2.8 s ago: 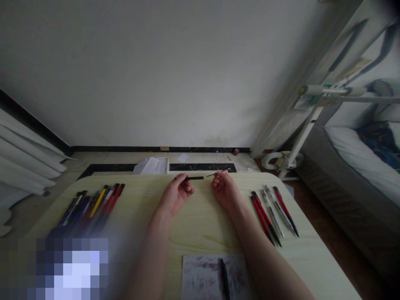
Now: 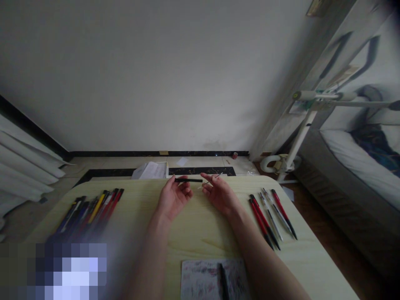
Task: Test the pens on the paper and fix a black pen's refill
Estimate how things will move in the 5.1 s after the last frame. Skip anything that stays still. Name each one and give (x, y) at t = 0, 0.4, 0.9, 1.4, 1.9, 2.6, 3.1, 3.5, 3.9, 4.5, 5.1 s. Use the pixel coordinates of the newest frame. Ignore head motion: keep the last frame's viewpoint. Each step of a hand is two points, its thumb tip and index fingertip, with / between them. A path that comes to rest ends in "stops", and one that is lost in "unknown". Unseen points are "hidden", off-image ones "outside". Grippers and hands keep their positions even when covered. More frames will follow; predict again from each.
black pen barrel: (189, 180) (197, 180) (204, 179) (206, 179) stops
left hand: (177, 177)/(186, 178) (184, 179)/(194, 179) (190, 181)/(197, 179) (190, 183)/(201, 182) stops
right hand: (215, 180)/(214, 180) (215, 179)/(215, 179) (221, 177)/(222, 176) (222, 177)/(223, 175) (219, 177)/(219, 175) (219, 177)/(219, 175) (221, 177)/(222, 175) (219, 177)/(220, 176) (221, 177)/(223, 176) (220, 177)/(221, 176) (220, 177)/(219, 176)

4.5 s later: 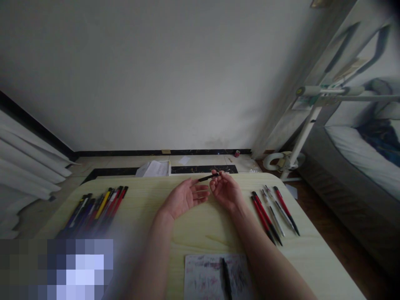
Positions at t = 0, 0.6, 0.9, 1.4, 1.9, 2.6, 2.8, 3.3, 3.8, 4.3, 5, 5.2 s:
left hand: (193, 180)/(203, 181) (193, 180)/(203, 181) (193, 180)/(202, 181) (194, 180)/(203, 180) (194, 179)/(199, 178) (191, 179)/(197, 177) stops

